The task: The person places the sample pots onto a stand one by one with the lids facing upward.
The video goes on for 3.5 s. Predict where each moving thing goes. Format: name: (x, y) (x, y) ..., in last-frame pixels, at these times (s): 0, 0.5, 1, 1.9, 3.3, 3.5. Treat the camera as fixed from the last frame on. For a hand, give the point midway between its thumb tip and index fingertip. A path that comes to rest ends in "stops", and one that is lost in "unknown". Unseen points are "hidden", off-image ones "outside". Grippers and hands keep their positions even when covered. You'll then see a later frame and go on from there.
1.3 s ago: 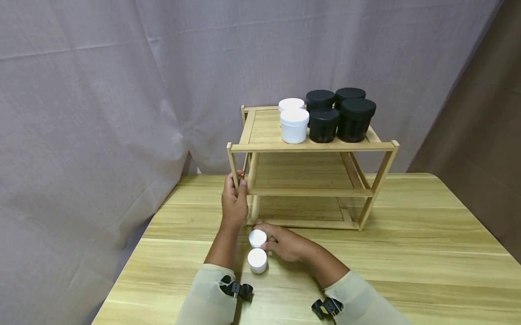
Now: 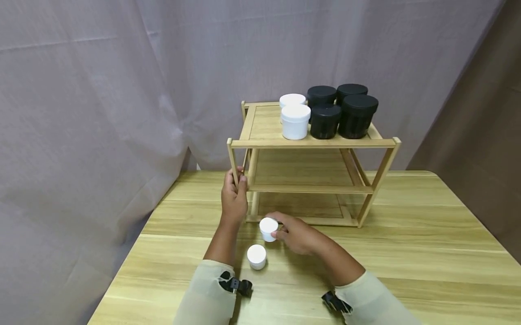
small white sample pot: (269, 229) (273, 225) (276, 222) (279, 202) (261, 166) (260, 148)
right hand: (277, 224) (281, 220) (283, 216) (286, 200) (270, 161) (269, 147)

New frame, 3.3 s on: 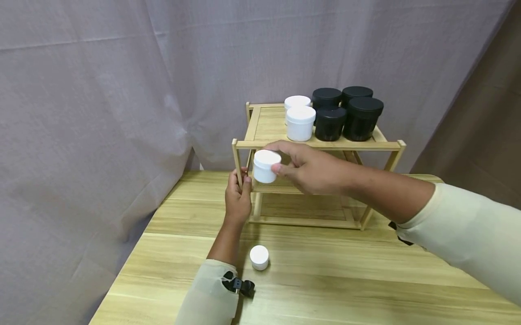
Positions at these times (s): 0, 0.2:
small white sample pot: (266, 166) (266, 149)
right hand: (275, 161) (274, 148)

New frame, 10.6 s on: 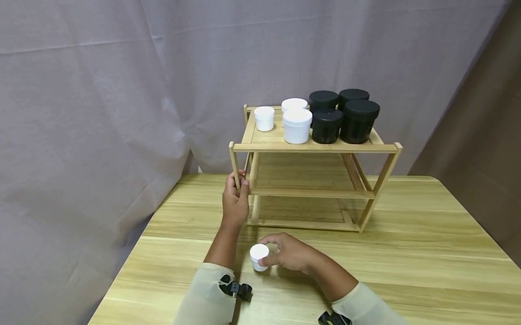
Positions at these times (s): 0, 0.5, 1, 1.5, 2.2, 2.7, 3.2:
small white sample pot: (260, 257) (262, 257) (268, 253) (274, 243) (276, 221) (275, 213) (274, 196)
right hand: (266, 256) (267, 256) (273, 251) (278, 240) (282, 218) (281, 212) (281, 197)

